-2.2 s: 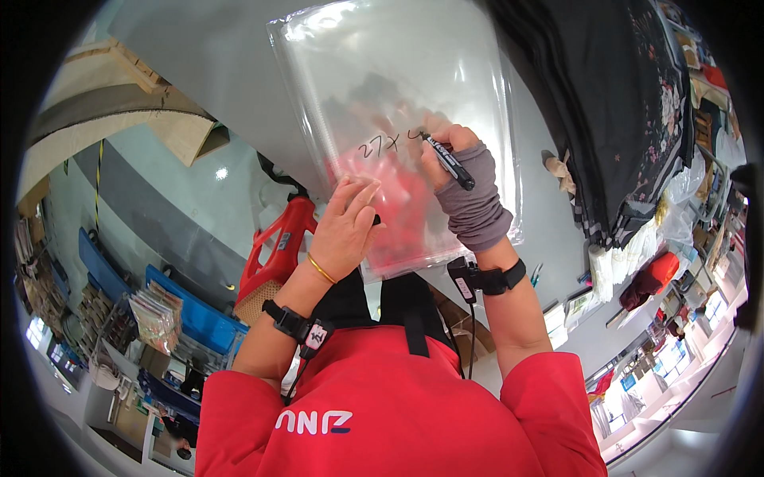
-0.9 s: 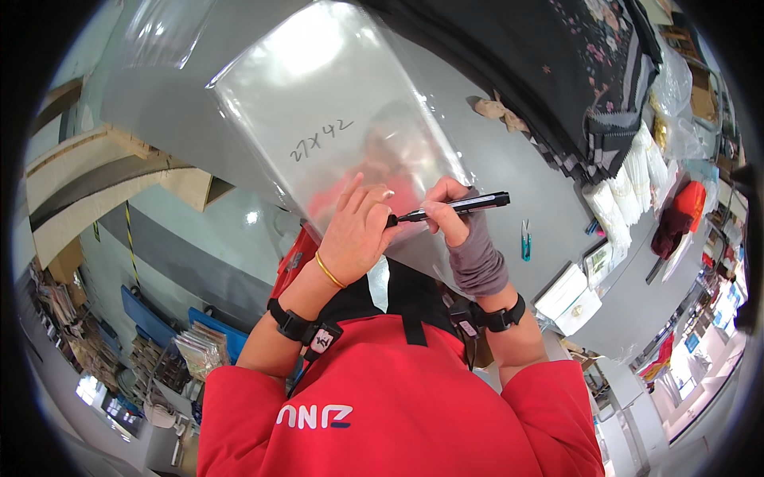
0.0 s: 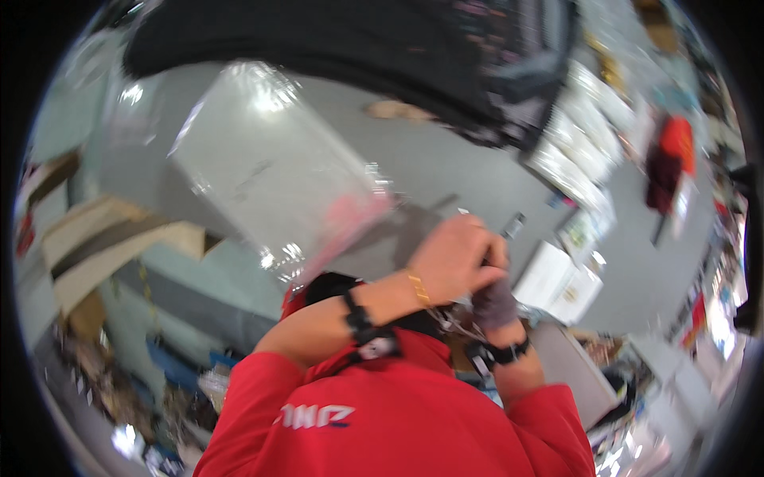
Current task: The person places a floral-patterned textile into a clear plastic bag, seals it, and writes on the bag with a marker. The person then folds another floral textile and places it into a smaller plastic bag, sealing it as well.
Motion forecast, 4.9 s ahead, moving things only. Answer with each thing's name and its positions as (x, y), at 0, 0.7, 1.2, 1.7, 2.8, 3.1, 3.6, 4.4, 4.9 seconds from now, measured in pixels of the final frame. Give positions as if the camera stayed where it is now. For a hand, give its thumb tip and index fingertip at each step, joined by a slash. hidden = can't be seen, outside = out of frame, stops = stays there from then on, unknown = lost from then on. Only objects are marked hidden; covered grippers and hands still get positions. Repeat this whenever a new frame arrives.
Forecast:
black marker: hidden hidden (447, 123) (410, 147) hidden hidden hidden (456, 157) (456, 157)
pack of clear bags marked 27x42: (277, 169) (279, 167) (293, 184) (302, 184) (340, 237) (358, 90) hidden hidden hidden
left hand: (491, 275)/(489, 247) (289, 233)/(264, 235) (294, 262)/(297, 253) (307, 268)/(311, 255) (280, 323)/(280, 317) (293, 327)/(292, 323) (294, 325)/(295, 323) (273, 317)/(272, 316) (189, 235)/(189, 232)
right hand: (479, 243)/(480, 242) (538, 200)/(538, 221) (458, 102)/(456, 116) (407, 161)/(385, 148) (331, 215)/(332, 217) (365, 119)/(354, 117) (333, 203)/(335, 206) (377, 147)/(374, 124) (275, 152)/(278, 135)

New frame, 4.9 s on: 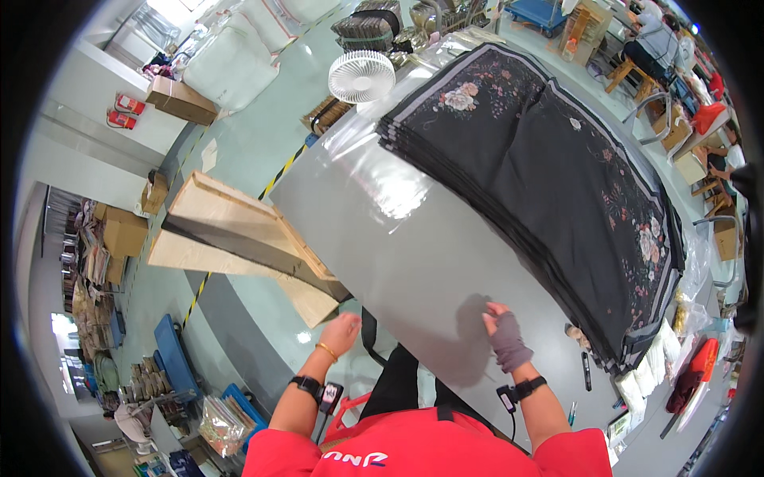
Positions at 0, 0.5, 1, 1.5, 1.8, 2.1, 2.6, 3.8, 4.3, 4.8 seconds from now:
stack of large clear bags: (384, 176) (384, 176) (388, 185) (406, 213) (417, 239) (429, 279) (431, 284) (447, 285) (437, 283) (442, 274)
left hand: (357, 326)/(357, 322) (352, 151)/(343, 134) (380, 143)/(375, 139) (386, 191)/(385, 187) (404, 266)/(402, 267) (432, 347)/(432, 357) (377, 266)/(366, 240) (387, 219)/(377, 194) (388, 223)/(380, 200) (356, 202)/(353, 196)
right hand: (485, 318)/(489, 305) (435, 213)/(433, 214) (441, 209)/(434, 215) (460, 224)/(470, 225) (482, 252)/(500, 242) (502, 299)/(517, 287) (504, 304)/(518, 308) (513, 311)/(546, 288) (490, 332)/(509, 322) (504, 268)/(509, 258)

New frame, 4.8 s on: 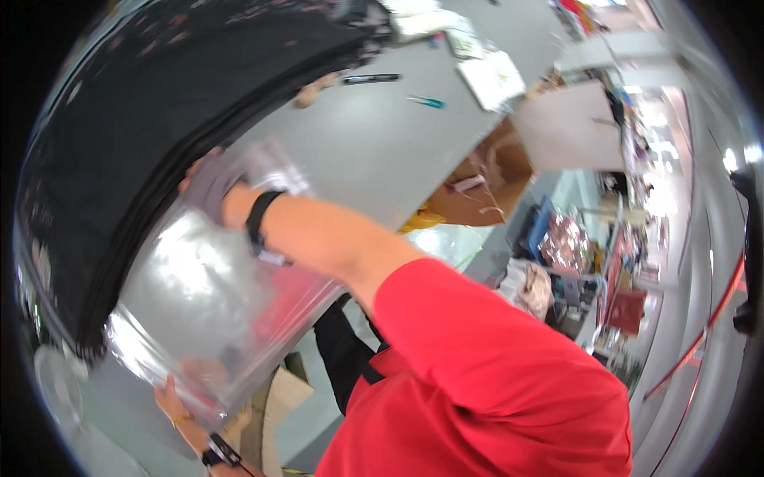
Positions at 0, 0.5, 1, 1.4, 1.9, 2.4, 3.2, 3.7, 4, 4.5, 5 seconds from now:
stack of large clear bags: (215, 286) (247, 265) stops
crinkled clear plastic bag: hidden hidden (446, 161) (480, 159) (473, 168) (472, 158) (517, 135) (504, 159) (491, 152) (437, 186) (419, 197)
pink plastic bag: hidden (468, 140) (468, 140) (468, 140) (468, 140) (468, 140) (468, 140) (468, 140) (468, 140) (468, 140) (476, 176)
left hand: (166, 373)/(162, 371) (190, 404)/(173, 391) (295, 375)/(284, 369) (373, 270)/(365, 264) (388, 264)/(381, 255) (386, 278)/(378, 271) (393, 281)/(385, 273) (406, 238)/(398, 231) (395, 249)/(389, 240) (418, 200)/(407, 147) (402, 206)/(403, 148)
right hand: (207, 199)/(197, 190) (458, 194)/(458, 200) (460, 174)/(463, 167) (510, 179)/(505, 181) (491, 215)/(491, 211) (453, 142)/(452, 142) (537, 148)/(533, 145) (549, 190)/(547, 189) (506, 179)/(520, 164) (445, 201)/(441, 200) (434, 185)/(433, 179)

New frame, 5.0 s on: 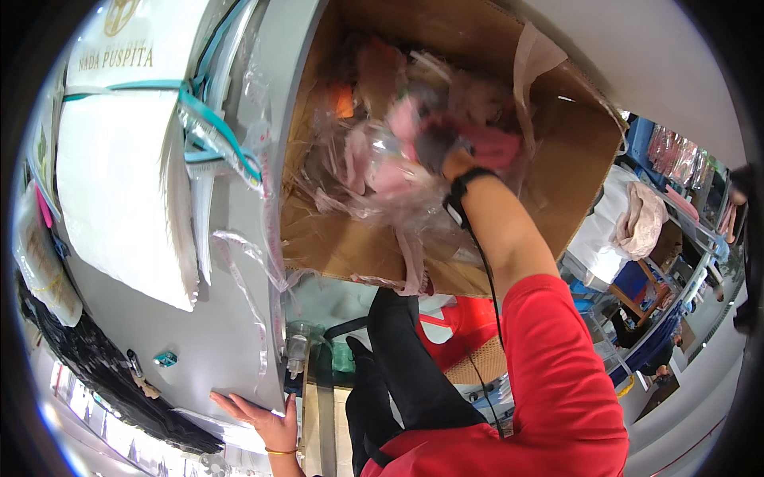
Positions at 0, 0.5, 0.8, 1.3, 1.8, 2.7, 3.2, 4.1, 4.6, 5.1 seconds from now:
stack of large clear bags: (227, 434) (227, 434) (227, 434) (227, 434) (227, 434) (227, 434) (227, 434) (227, 434) (250, 428) (257, 424)
crinkled clear plastic bag: (400, 191) (395, 199) (367, 199) (372, 189) (513, 116) hidden (171, 446) outside (267, 444) (272, 448)
pale pink fabric scrap: (392, 176) (392, 176) (392, 176) (479, 184) (613, 210) hidden hidden hidden hidden hidden
left hand: (291, 396)/(226, 390) (290, 399)/(226, 394) (288, 403)/(225, 398) (288, 399)/(227, 394) (297, 378)/(234, 371) unknown
right hand: (420, 152)/(418, 134) (425, 155)/(430, 138) (348, 154)/(356, 142) (359, 183)/(362, 172) (616, 203)/(589, 173) unknown

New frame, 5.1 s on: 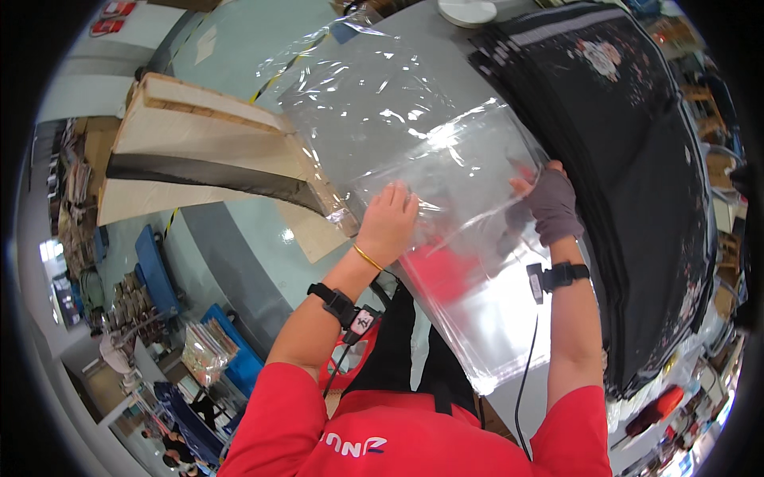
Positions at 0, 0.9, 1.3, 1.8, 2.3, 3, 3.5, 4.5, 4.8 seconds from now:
stack of large clear bags: (472, 244) (512, 286) (500, 289) (493, 273) (483, 273) (503, 263) (512, 255) (485, 243) (476, 233)
crinkled clear plastic bag: (370, 119) (403, 125) (411, 131) (408, 142) (427, 145) (401, 128) (398, 113) (394, 116) (397, 106)
left hand: (411, 217)/(413, 196) (395, 148)/(395, 138) (426, 190)/(430, 174) (412, 216)/(430, 195) (377, 217)/(371, 214) (379, 211)/(373, 210) (389, 219)/(384, 221) (385, 221)/(384, 218) (369, 210)/(366, 210)
right hand: (512, 182)/(540, 174) (568, 262)/(571, 258) (507, 253)/(512, 241) (512, 215)/(518, 208) (527, 204)/(533, 209) (396, 285)/(409, 258) (449, 234)/(450, 223) (387, 219)/(388, 189) (442, 215)/(451, 197)

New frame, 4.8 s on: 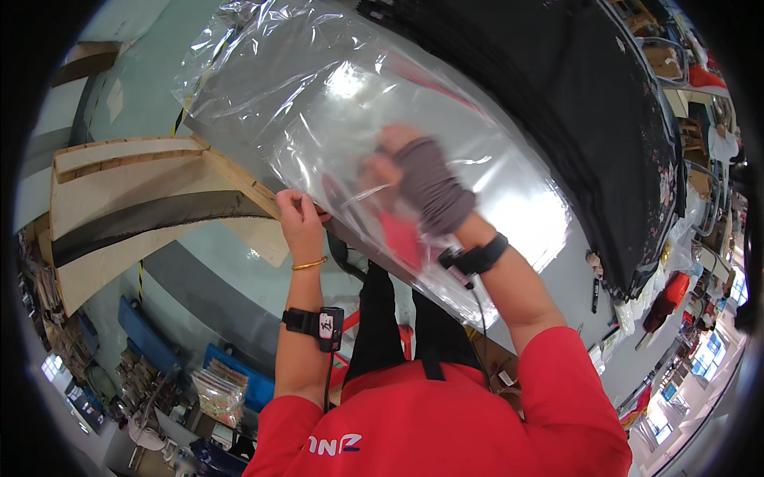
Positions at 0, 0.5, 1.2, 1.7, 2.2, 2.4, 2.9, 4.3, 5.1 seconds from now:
stack of large clear bags: (418, 179) (409, 196) (408, 201) (420, 219) (414, 199) (416, 199) (434, 209) (478, 237) (477, 247)
crinkled clear plastic bag: (298, 83) (317, 81) (311, 70) (337, 75) (323, 56) (320, 58) (331, 74) (342, 83) (342, 83)
left hand: (304, 194)/(302, 196) (307, 195)/(304, 192) (308, 175)/(309, 180) (311, 183)/(313, 187) (265, 118)/(269, 122) (309, 161)/(309, 159) (384, 248)/(386, 244) (364, 222)/(334, 200) (388, 230)/(380, 219)
right hand: (377, 173)/(380, 152) (477, 140)/(485, 124) (422, 74)/(423, 78) (485, 177)/(487, 176) (484, 134)/(488, 133) (474, 130)/(480, 132) (527, 223)/(539, 205) (558, 254)/(580, 251) (535, 289)/(544, 282)

